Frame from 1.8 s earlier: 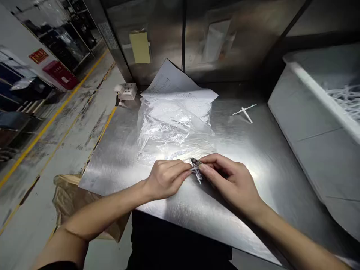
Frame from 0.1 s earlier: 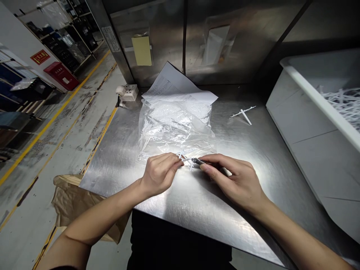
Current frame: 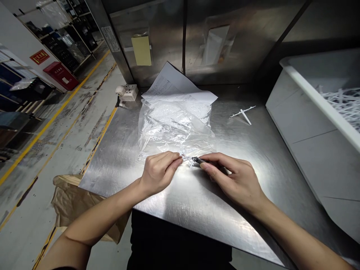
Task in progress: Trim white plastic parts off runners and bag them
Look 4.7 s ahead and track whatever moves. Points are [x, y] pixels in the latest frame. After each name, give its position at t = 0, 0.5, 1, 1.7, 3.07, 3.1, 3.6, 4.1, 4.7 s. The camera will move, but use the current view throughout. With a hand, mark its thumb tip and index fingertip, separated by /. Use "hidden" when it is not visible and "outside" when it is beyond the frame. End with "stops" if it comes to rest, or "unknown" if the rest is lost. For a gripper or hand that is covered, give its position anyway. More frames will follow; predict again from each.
white plastic runner: [188, 159] [187, 157] [187, 159] [188, 157] [196, 168] stops
left hand: [180, 159]/[183, 161] [178, 158]/[181, 160] [178, 158]/[181, 161] [179, 159]/[182, 161] [188, 172]/[190, 171] [188, 172]/[190, 171] [186, 169]/[189, 170] [187, 170]/[190, 170] [190, 172]/[190, 170]

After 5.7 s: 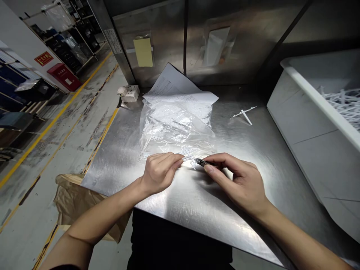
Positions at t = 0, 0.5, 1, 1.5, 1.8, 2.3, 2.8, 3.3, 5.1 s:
small metal clippers: [201, 163] [202, 162] [201, 162] [199, 160] [199, 164] [198, 165] [198, 164] [223, 147] hidden
right hand: [204, 164]/[202, 164] [205, 164]/[203, 161] [204, 164]/[201, 163] [202, 161]/[199, 163] [201, 166]/[199, 164] [201, 165]/[197, 165] [201, 164]/[197, 165] [228, 149]/[223, 152] [219, 141]/[214, 143]

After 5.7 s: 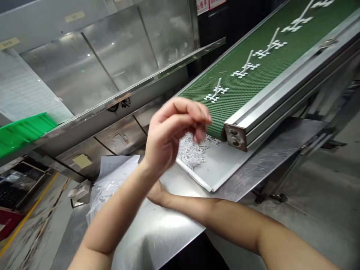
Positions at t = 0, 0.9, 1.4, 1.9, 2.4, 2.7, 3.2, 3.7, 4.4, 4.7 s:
small metal clippers: hidden hidden [138, 188] [135, 203] [135, 206] [135, 206] [136, 203] [133, 209] stops
white plastic runner: [217, 93] [173, 120] [129, 209] [137, 212] [139, 215] stops
left hand: [201, 113]/[202, 122] [164, 126]/[165, 130] [127, 211]/[128, 217] [131, 215]/[132, 219] [132, 217]/[135, 220] stops
right hand: [135, 186]/[138, 187] [137, 186]/[140, 189] [138, 187]/[141, 189] [137, 202]/[136, 202] [136, 205]/[135, 204] [137, 204]/[134, 204] [137, 202]/[137, 203] [135, 208]/[133, 207] stops

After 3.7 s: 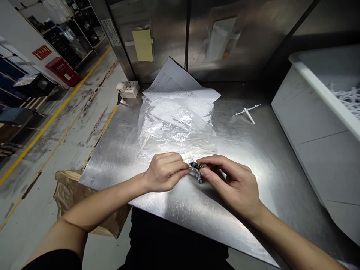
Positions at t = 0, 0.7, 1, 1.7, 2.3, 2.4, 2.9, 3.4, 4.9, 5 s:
small metal clippers: [196, 166] [196, 164] [196, 163] [196, 162] [202, 159] [202, 159] [200, 161] [199, 161] stops
white plastic runner: [195, 171] [195, 172] [196, 170] [195, 170] [191, 161] [190, 160] [188, 159] stops
left hand: [190, 170]/[188, 172] [190, 170]/[188, 172] [190, 170]/[189, 172] [190, 170]/[189, 171] [183, 161]/[185, 165] [182, 159]/[184, 164] [180, 159]/[182, 164] [179, 158]/[181, 164] [180, 158]/[182, 160] [180, 157]/[183, 159]
right hand: [200, 167]/[198, 163] [198, 167]/[194, 164] [199, 165]/[193, 163] [200, 163]/[194, 164] [205, 161]/[200, 158] [206, 161]/[201, 158] [202, 163]/[199, 160] [203, 165]/[198, 161] [199, 163]/[194, 164] [200, 163]/[195, 164]

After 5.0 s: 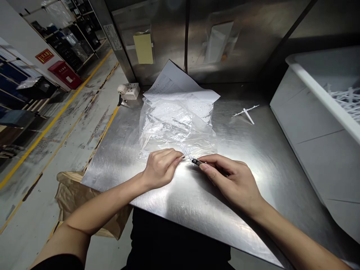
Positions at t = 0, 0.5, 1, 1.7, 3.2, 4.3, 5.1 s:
white plastic runner: [188, 157] [193, 165] [195, 168] [196, 168] [191, 160] [189, 159] [186, 157]
left hand: [180, 158]/[183, 160] [184, 164]/[186, 167] [187, 170]/[189, 172] [187, 168]/[189, 171] [182, 162]/[186, 165] [181, 159]/[182, 163] [178, 157]/[181, 160]
right hand: [200, 163]/[196, 164] [204, 159]/[200, 157] [201, 161]/[197, 157] [204, 159]/[199, 159] [205, 158]/[201, 156] [202, 161]/[197, 160] [200, 166]/[195, 163]

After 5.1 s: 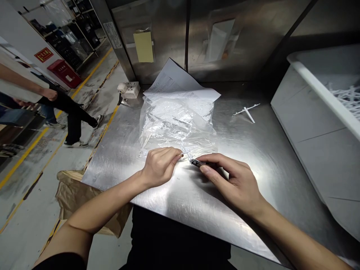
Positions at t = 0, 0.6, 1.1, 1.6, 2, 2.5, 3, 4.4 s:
small metal clippers: [197, 163] [198, 163] [203, 160] [208, 157] [212, 154] [210, 154] [219, 143] [209, 151]
white plastic runner: [187, 156] [189, 159] [190, 154] [190, 154] [115, 174] hidden hidden hidden
left hand: [179, 156]/[181, 159] [182, 158]/[184, 158] [183, 156]/[184, 155] [183, 160]/[184, 156] [116, 183]/[118, 184] [64, 203]/[65, 197] [175, 184]/[173, 175] [170, 159]/[169, 164]

